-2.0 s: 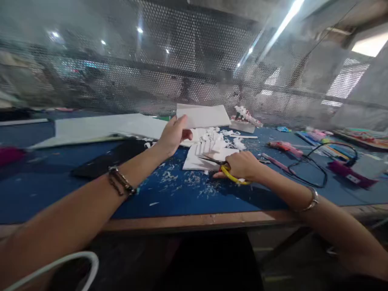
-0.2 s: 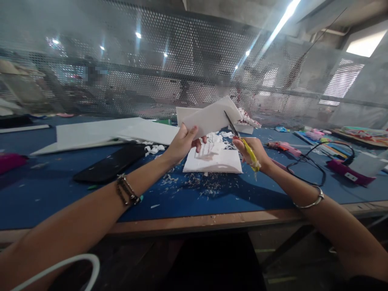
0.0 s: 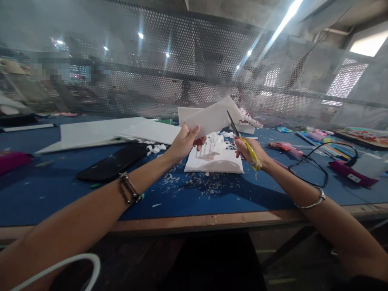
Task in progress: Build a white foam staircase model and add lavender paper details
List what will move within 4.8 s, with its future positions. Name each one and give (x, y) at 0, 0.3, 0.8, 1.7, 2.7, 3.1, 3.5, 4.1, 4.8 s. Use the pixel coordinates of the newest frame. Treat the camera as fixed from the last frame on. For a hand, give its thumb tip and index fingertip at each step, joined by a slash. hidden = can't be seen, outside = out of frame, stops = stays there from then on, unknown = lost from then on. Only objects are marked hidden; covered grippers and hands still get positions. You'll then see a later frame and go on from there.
red and yellow scissors: (241, 140) (242, 139) (243, 139) (242, 141) (241, 141) (241, 142) (242, 140) (242, 138) (235, 148)
white foam strip, trimmed shorter: (212, 118) (213, 119) (217, 120) (217, 124) (217, 126) (217, 128) (216, 126) (217, 126) (210, 138)
left hand: (202, 125)/(201, 125) (203, 124)/(201, 123) (205, 126)/(202, 124) (208, 131)/(206, 127) (207, 133)/(206, 127) (208, 133)/(206, 128) (211, 132)/(207, 129) (206, 131)/(208, 132) (214, 149)/(210, 123)
right hand: (233, 141)/(239, 152) (234, 140)/(239, 152) (236, 137)/(243, 153) (235, 135)/(240, 153) (235, 135)/(239, 155) (233, 135)/(241, 154) (235, 133)/(246, 152) (236, 131)/(247, 154) (221, 148)/(238, 161)

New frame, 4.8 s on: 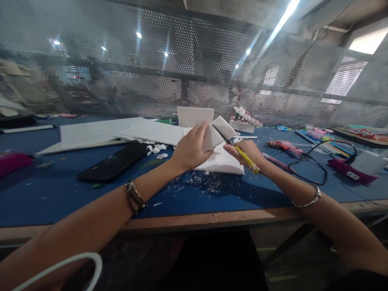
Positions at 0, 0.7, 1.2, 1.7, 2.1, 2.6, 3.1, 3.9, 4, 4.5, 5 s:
red and yellow scissors: (235, 147) (251, 160) (251, 160) (251, 160) (251, 160) (253, 133) (247, 137) (239, 147) stops
white foam strip, trimmed shorter: (210, 137) (215, 144) (218, 156) (206, 140) (207, 135) (206, 131) (203, 116) (215, 127) stops
small white foam rectangle: (224, 127) (229, 138) (240, 153) (249, 144) (233, 157) (233, 157) (233, 157) hidden hidden hidden hidden
left hand: (214, 148)/(210, 123) (213, 155)/(215, 128) (222, 169)/(223, 143) (214, 152)/(207, 128) (204, 140)/(205, 121) (204, 129)/(206, 127) (194, 120)/(196, 122) (207, 130)/(209, 127) stops
right hand: (221, 147)/(238, 160) (245, 138)/(241, 138) (230, 142)/(232, 150) (243, 135)/(240, 135) (247, 151)/(250, 151) (256, 139)/(257, 140) (239, 144)/(240, 147) (229, 151)/(238, 154) (230, 150)/(238, 154) (229, 147)/(237, 155) (227, 149)/(247, 154)

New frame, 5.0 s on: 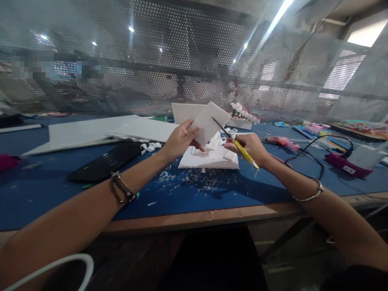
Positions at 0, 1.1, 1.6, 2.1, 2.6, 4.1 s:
white foam strip, trimmed shorter: (209, 124) (212, 129) (212, 134) (214, 137) (211, 138) (205, 123)
left hand: (201, 128)/(203, 125) (205, 132)/(208, 129) (209, 138)/(209, 135) (210, 139)/(211, 136) (209, 138)/(211, 135) (204, 129)/(202, 125)
right hand: (222, 146)/(243, 150) (222, 143)/(242, 151) (221, 146)/(232, 154) (221, 143)/(233, 154) (219, 143)/(233, 151) (226, 144)/(235, 140)

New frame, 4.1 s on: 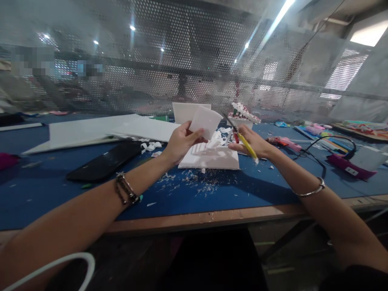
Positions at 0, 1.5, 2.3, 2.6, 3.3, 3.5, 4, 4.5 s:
red and yellow scissors: (240, 137) (234, 145) (230, 148) (230, 148) (230, 149) (231, 149) (232, 146) (229, 148)
white foam strip, trimmed shorter: (206, 123) (209, 127) (212, 133) (211, 134) (212, 136) (211, 136) (210, 133) (212, 141)
left hand: (205, 129)/(203, 124) (209, 131)/(206, 136) (213, 138)/(208, 142) (213, 139)/(208, 142) (214, 142)/(210, 142) (214, 141)/(208, 144) (212, 134)/(210, 139) (219, 145)/(216, 155)
right hand: (227, 144)/(236, 141) (219, 150)/(240, 153) (216, 153)/(231, 155) (216, 151)/(235, 157) (213, 153)/(230, 154) (214, 154)/(233, 155) (216, 152)/(227, 153) (213, 156)/(227, 156)

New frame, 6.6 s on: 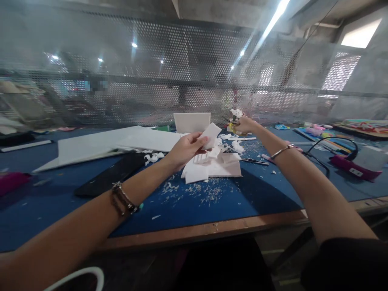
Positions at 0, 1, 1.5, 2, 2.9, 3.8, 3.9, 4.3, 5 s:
pink hot glue gun: (294, 149) (294, 149) (286, 148) (294, 126) (236, 144) (238, 139) (239, 139) (253, 131) (273, 138)
white foam strip, trimmed shorter: (210, 136) (188, 143) (205, 141) (203, 147) (197, 142) (199, 146) (198, 145) (203, 143) (225, 142)
left hand: (209, 137)/(212, 136) (189, 143)/(190, 138) (207, 139)/(204, 135) (203, 143)/(202, 146) (196, 135)/(195, 139) (199, 140)/(197, 144) (199, 140)/(197, 143) (201, 138)/(202, 143) (220, 132)/(217, 143)
right hand: (230, 126)/(231, 124) (281, 152)/(290, 152) (284, 151)/(292, 151) (283, 132)/(293, 132) (241, 148)/(238, 140) (244, 143)/(244, 140) (244, 143)/(243, 138) (255, 138)/(258, 135) (243, 148)/(237, 126)

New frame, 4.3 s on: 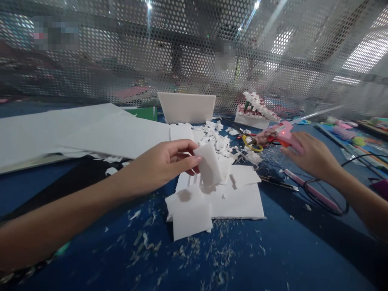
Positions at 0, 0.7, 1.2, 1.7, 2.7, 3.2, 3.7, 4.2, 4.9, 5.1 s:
pink hot glue gun: (280, 135) (318, 159) stops
white foam strip, trimmed shorter: (209, 164) (251, 176) (249, 171) (267, 138) (260, 151) (258, 169) (247, 160) (243, 171) (236, 174) (236, 174)
left hand: (204, 159)/(206, 160) (245, 157)/(234, 173) (242, 147)/(233, 166) (219, 186)/(223, 145) (234, 187)/(229, 146) (255, 181)/(244, 170) (245, 165)/(244, 168) (222, 189)/(225, 150) (224, 187)/(227, 159) (224, 187)/(228, 159)
right hand: (283, 148)/(287, 143) (280, 185)/(275, 143) (256, 190)/(244, 161) (287, 140)/(261, 131) (260, 150)/(258, 151) (256, 178)/(252, 171) (253, 187)/(248, 167) (247, 186)/(239, 167) (239, 190)/(232, 173) (239, 189)/(233, 174)

